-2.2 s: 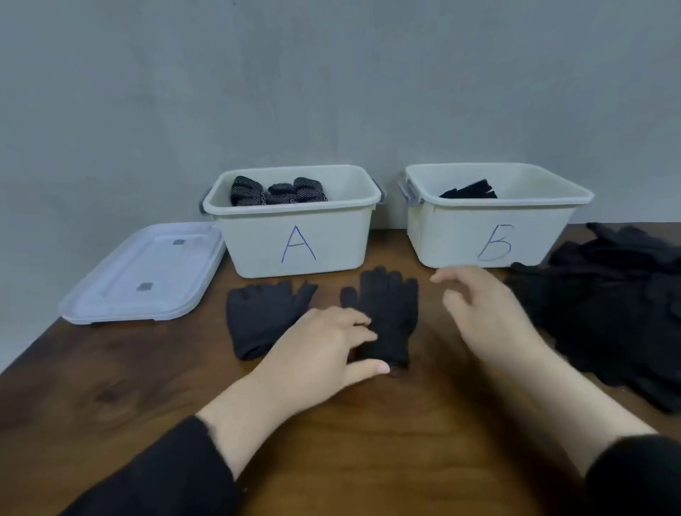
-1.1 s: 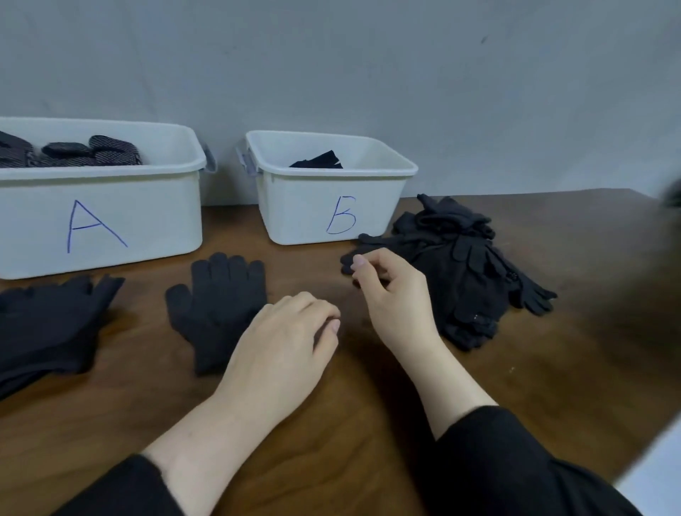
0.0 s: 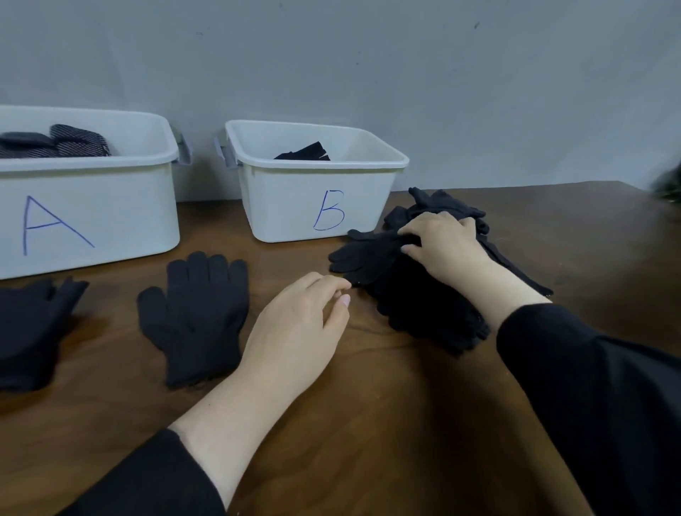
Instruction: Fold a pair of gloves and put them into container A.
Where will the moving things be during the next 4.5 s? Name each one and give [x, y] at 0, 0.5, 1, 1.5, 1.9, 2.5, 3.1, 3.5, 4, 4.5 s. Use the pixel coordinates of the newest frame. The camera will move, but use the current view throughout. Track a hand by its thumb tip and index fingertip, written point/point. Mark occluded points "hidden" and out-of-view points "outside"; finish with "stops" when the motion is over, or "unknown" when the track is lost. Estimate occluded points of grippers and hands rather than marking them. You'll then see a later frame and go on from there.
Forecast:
black dotted knit glove: [199, 317] [199, 317] [199, 317] [199, 317] [199, 317] [199, 317] hidden hidden hidden [178, 370]
black dotted knit glove: [378, 253] [365, 247] [322, 280] [251, 259] [229, 238] [152, 144] [174, 305] [186, 310] [192, 312] [187, 315]
left hand: [343, 291]/[350, 280] [347, 269]/[311, 215] [282, 242]/[302, 242] [220, 233]/[233, 227] [116, 328]/[149, 308] [61, 326]/[104, 316] [148, 350]/[169, 341] [175, 371]/[181, 356] [186, 374]/[178, 374] [189, 375]/[197, 352]
right hand: [403, 242]/[398, 229] [371, 210]/[366, 217] [338, 238]/[335, 223] [335, 191]/[280, 194] [239, 175]/[250, 177] [193, 74]/[182, 78] [209, 366]/[199, 345] [225, 346]/[224, 346] [219, 385]/[215, 360] [215, 359]/[219, 357]

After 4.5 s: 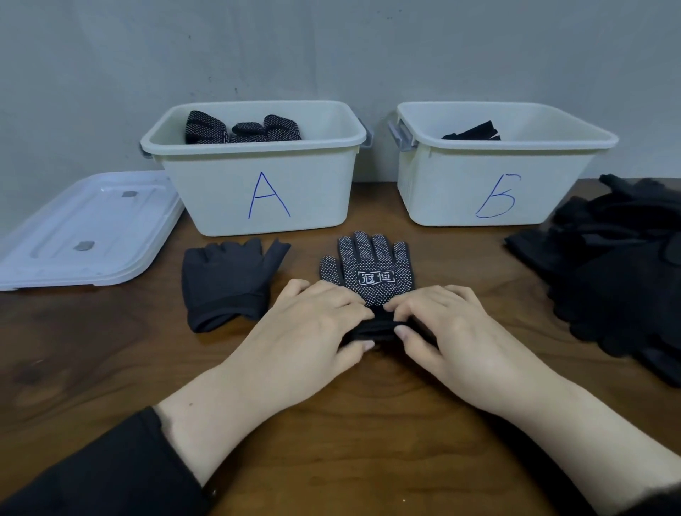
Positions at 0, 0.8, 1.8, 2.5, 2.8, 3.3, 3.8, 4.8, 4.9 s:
black dotted knit glove: [375, 332] [369, 291] [372, 294] [375, 287] [372, 283] [372, 284] [376, 280] [398, 304] [397, 303]
black dotted knit glove: [372, 285] [368, 271] [369, 270] [375, 278] [372, 277] [372, 277] [375, 276] [398, 302] [397, 301]
left hand: [376, 338]/[373, 319] [356, 287]/[357, 266] [366, 310]/[371, 268] [362, 282]/[366, 275] [359, 272]/[352, 254] [367, 294]/[367, 252] [357, 287]/[362, 269] [371, 290]/[372, 279] [372, 289]/[371, 278]
right hand: [397, 330]/[397, 328] [387, 285]/[393, 279] [387, 297]/[372, 281] [399, 290]/[389, 282] [390, 278]/[385, 260] [383, 304]/[371, 263] [395, 283]/[381, 273] [381, 300]/[370, 279] [381, 301]/[370, 280]

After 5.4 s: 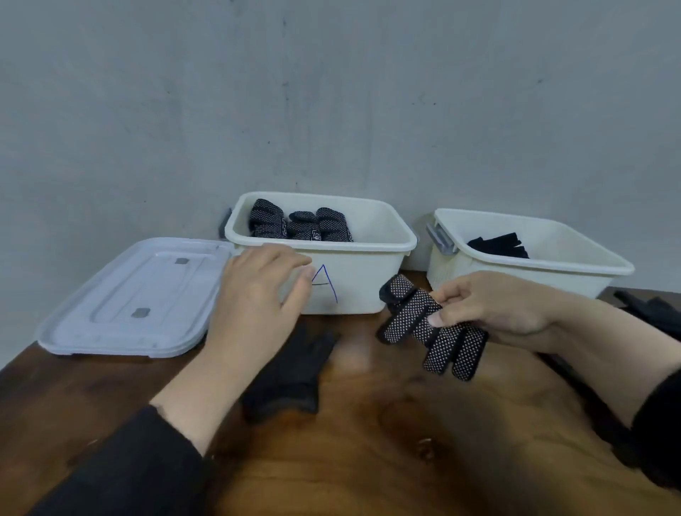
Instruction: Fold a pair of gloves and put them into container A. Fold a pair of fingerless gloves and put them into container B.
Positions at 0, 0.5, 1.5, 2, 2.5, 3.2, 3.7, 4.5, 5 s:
black dotted knit glove: [431, 328] [345, 188] hidden hidden hidden hidden hidden hidden hidden
black dotted knit glove: [431, 326] [347, 187] [295, 212] stops
black fingerless glove: [289, 378] [289, 378] [289, 378] [299, 352] [437, 356] [465, 360] [480, 364] [490, 398] [490, 398]
black fingerless glove with 5.11 logo: hidden hidden hidden hidden [676, 319] [676, 319] [670, 317] [574, 321] [483, 345]
left hand: [304, 267]/[304, 266] [251, 228]/[245, 210] [274, 248]/[278, 256] [300, 404]/[303, 363] [448, 406]/[445, 390] [504, 387]/[489, 395] [511, 371]/[499, 374] [539, 361]/[516, 314] [450, 310]/[471, 312]
right hand: [428, 327]/[423, 323] [348, 184]/[345, 187] [320, 289]/[322, 297] [321, 387]/[321, 388] [480, 401]/[471, 385] [590, 372]/[575, 367] outside/[680, 325] [624, 278]/[609, 300] [508, 292]/[501, 255]

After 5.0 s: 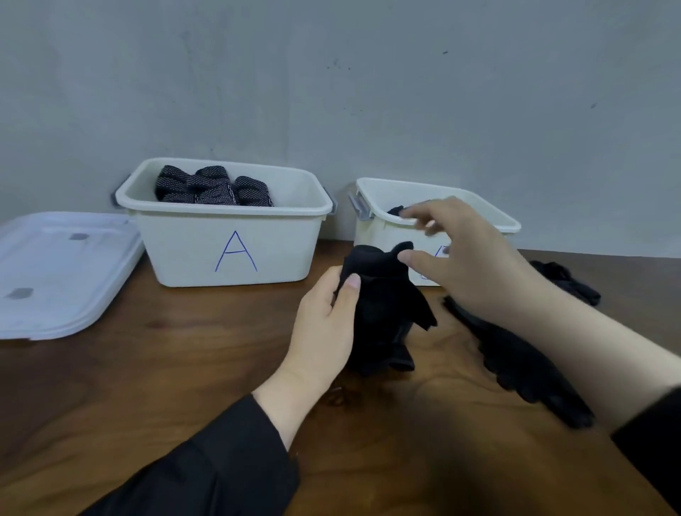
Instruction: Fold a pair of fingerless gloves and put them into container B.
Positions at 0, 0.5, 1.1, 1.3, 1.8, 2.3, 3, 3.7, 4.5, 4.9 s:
black fingerless glove: [396, 359] [396, 359] [396, 359] [371, 371] [375, 368] [363, 366] [363, 370] [355, 385] [358, 379] [361, 359]
black fingerless glove with 5.11 logo: [381, 303] [379, 235] [376, 324] [373, 328] [376, 329] [366, 351] [366, 356] [362, 364] [364, 358] [361, 349]
left hand: [352, 273]/[372, 274] [318, 268]/[324, 261] [363, 317]/[363, 321] [374, 344]/[364, 338] [380, 336]/[372, 342] [370, 314]/[358, 275] [369, 317]/[362, 285] [364, 317]/[369, 319] [368, 298]/[379, 302] [354, 284]/[360, 272]
right hand: [401, 253]/[396, 219] [395, 194]/[396, 195] [380, 369]/[369, 344] [404, 339]/[397, 323] [389, 334]/[410, 289] [401, 341]/[392, 281] [402, 341]/[392, 282] [388, 343]/[395, 297] [400, 338]/[400, 332] [402, 325]/[397, 306]

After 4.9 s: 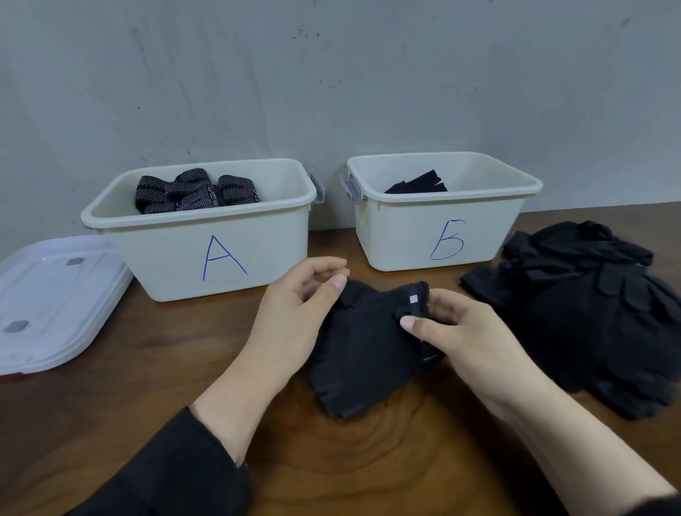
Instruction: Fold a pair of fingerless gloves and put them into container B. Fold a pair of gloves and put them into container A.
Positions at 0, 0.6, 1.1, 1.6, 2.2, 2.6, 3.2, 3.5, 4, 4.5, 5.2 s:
black fingerless glove: [367, 356] [424, 291] [453, 119] [408, 185] hidden hidden hidden hidden hidden hidden hidden
black fingerless glove with 5.11 logo: [367, 346] [423, 284] [450, 108] [407, 180] stops
black dotted knit glove: hidden hidden hidden hidden [608, 298] [608, 298] [620, 320] [644, 283] [638, 208] [405, 344] [395, 347]
left hand: [343, 277]/[349, 262] [323, 274]/[338, 260] [352, 246]/[357, 227] [351, 243]/[358, 223] [373, 251]/[381, 251] [483, 323]/[483, 303] [537, 354]/[533, 322] [529, 346]/[530, 318] [443, 296]/[448, 279] [295, 299]/[305, 287] [378, 346]/[386, 344]
right hand: [405, 317]/[398, 296] [469, 255]/[458, 245] [474, 76]/[474, 75] [424, 174]/[441, 177] [476, 143]/[473, 159] [588, 274]/[576, 265] [616, 295]/[609, 295] outside/[674, 236] outside [425, 288]/[415, 287] [445, 403]/[415, 373]

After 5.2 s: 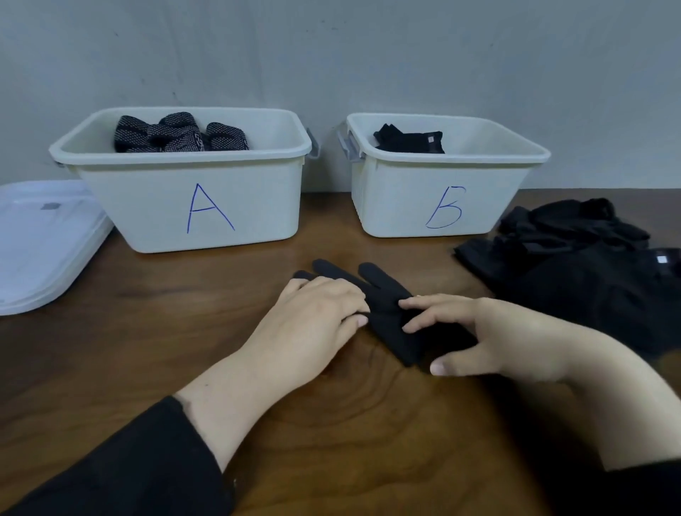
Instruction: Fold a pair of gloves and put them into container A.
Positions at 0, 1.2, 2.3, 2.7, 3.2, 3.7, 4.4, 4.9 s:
black dotted knit glove: [383, 311] [355, 269] [352, 302] [347, 302] [369, 303] stops
plain black knit glove: [591, 293] [591, 293] [591, 293] [591, 293] [591, 293] [579, 304] outside [422, 240]
left hand: [365, 309]/[373, 309] [310, 245]/[333, 265] [311, 265]/[329, 259] [354, 320]/[334, 349] [412, 304]/[417, 312] [376, 273]/[381, 285] [363, 292]/[362, 323] [311, 276]/[322, 304]
right hand: [429, 369]/[401, 338] [383, 175]/[369, 210] [370, 348]/[359, 337] [396, 318]/[384, 322] [614, 250]/[605, 225] [598, 269]/[603, 239] [643, 137]/[641, 156] [445, 150]/[444, 167]

